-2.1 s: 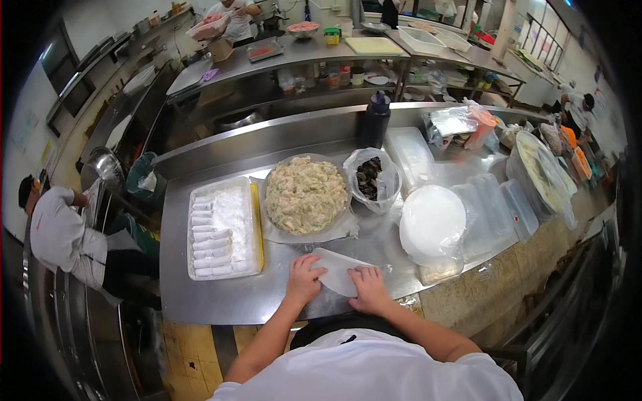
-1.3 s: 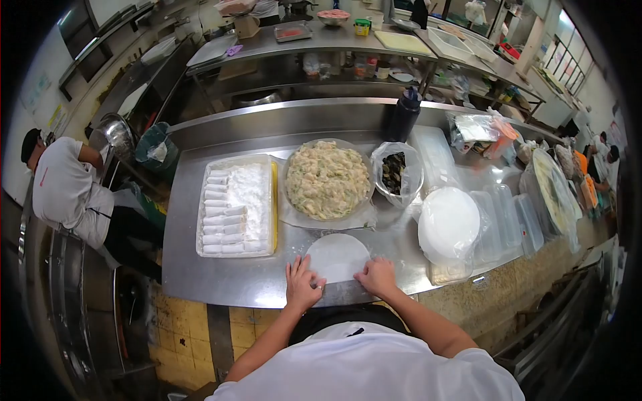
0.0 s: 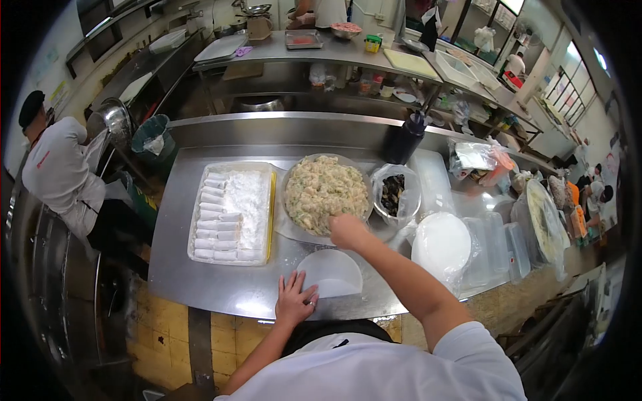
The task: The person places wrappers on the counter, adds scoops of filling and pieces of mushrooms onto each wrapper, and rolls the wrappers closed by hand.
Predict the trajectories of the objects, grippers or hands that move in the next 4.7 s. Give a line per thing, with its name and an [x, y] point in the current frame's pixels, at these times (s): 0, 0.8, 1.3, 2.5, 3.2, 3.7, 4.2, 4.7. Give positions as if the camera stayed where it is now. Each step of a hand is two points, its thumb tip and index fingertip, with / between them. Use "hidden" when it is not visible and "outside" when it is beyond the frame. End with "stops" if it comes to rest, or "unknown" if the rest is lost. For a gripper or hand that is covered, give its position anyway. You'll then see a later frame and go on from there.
scoop of pale filling: hidden hidden [329, 217] [324, 289] [327, 290] stops
right hand: [337, 233]/[337, 232] [334, 228]/[333, 227] [333, 231]/[332, 232] [327, 295]/[322, 288] [331, 292]/[327, 289] [337, 284]/[340, 283] [356, 262]/[356, 258] [391, 195]/[389, 191]

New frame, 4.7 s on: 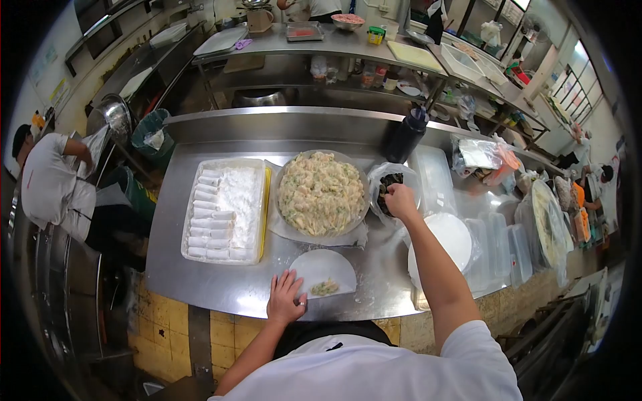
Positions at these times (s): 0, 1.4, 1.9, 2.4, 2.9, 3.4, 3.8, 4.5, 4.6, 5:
right hand: [388, 194]/[387, 190] [328, 285]/[325, 279] [324, 265]/[323, 251] [352, 243]/[350, 219] [351, 221]/[359, 229] [337, 248]/[338, 233] [322, 245]/[321, 234] [305, 218]/[305, 202] [313, 205]/[312, 190] [312, 206]/[312, 202]

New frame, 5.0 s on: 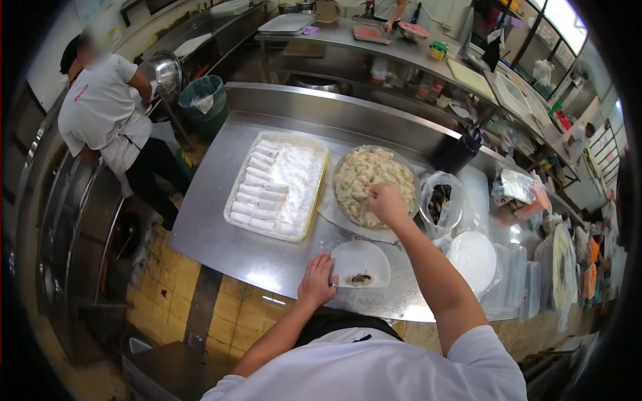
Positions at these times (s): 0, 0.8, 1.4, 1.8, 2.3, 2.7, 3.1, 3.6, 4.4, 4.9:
small pinch of pale filling: [371, 194] [346, 281] [352, 280] [352, 280] [352, 280] [352, 280] [352, 280] [351, 280] hidden hidden
left hand: [336, 277]/[332, 259] [336, 278]/[333, 260] [336, 278]/[333, 261] [336, 278]/[333, 261] [336, 278]/[333, 260] [335, 266]/[326, 251] [336, 265]/[329, 263] [340, 285]/[330, 285] [359, 291]/[362, 283] [350, 302]/[358, 278]
right hand: [370, 197]/[370, 193] [345, 283]/[351, 279] [372, 275]/[366, 256] [374, 264]/[389, 238] [390, 247]/[408, 232] [389, 274]/[396, 263] [380, 276]/[382, 279] [374, 291]/[378, 292] [369, 288]/[371, 284] [365, 298]/[365, 284]

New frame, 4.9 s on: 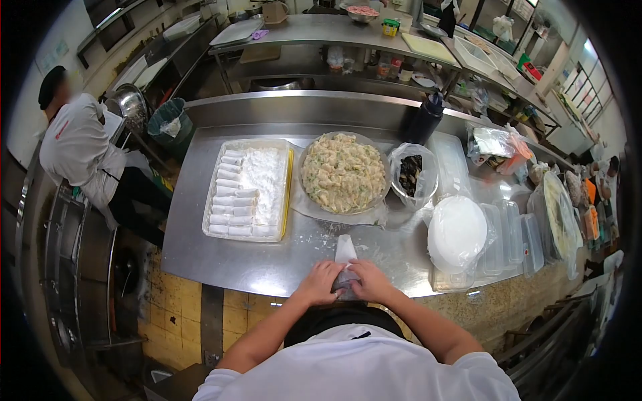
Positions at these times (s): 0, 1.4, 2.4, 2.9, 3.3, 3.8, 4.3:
left hand: [340, 290]/[343, 265] [344, 283]/[345, 281] [344, 278]/[347, 266] [341, 281]/[346, 267] [342, 282]/[345, 269] [342, 282]/[345, 270] [342, 273]/[344, 261]
right hand: [354, 283]/[351, 270] [352, 287]/[352, 276] [353, 277]/[349, 266] [358, 230]/[354, 211] [361, 261]/[341, 250] [376, 281]/[361, 267] [352, 272]/[348, 261]

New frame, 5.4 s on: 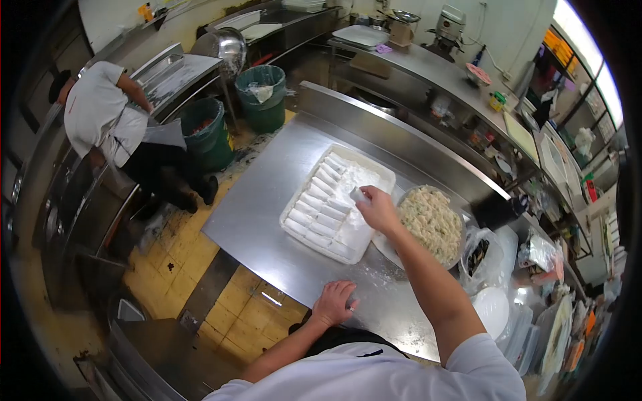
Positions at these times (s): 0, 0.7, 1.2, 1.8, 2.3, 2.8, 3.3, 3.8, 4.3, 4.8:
round white wrapper: [357, 195] [343, 198] [338, 204] stops
round white wrapper: hidden hidden hidden [477, 323] [422, 305] [402, 304] [405, 302] stops
left hand: [357, 301]/[354, 285] [357, 302]/[353, 286] [359, 302]/[357, 287] [433, 332]/[442, 317] [396, 314]/[405, 312] [378, 322]/[378, 316] [380, 318]/[387, 315] [387, 319]/[389, 311] stops
right hand: [359, 204]/[362, 190] [352, 202]/[355, 199] [408, 297]/[408, 291] [458, 344]/[463, 342] [421, 334]/[424, 329] [404, 332]/[408, 331] [392, 339]/[398, 324] [439, 294]/[449, 278] [442, 262]/[440, 260] [433, 267]/[433, 265]

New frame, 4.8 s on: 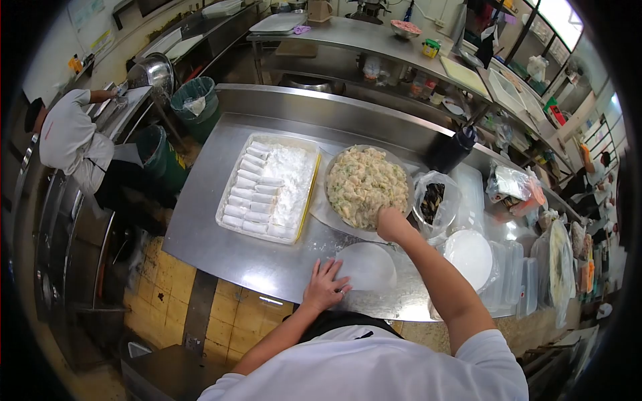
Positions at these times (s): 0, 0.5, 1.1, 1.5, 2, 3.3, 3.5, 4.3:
scoop of pale filling: hidden [368, 219] [362, 218] [384, 196] [346, 211] [357, 282] stops
right hand: [383, 225]/[383, 223] [368, 221]/[367, 221] [361, 220]/[359, 220] [380, 194]/[378, 193] [347, 226]/[349, 225] [359, 286]/[358, 282] [363, 289]/[363, 283] [374, 285]/[371, 281]

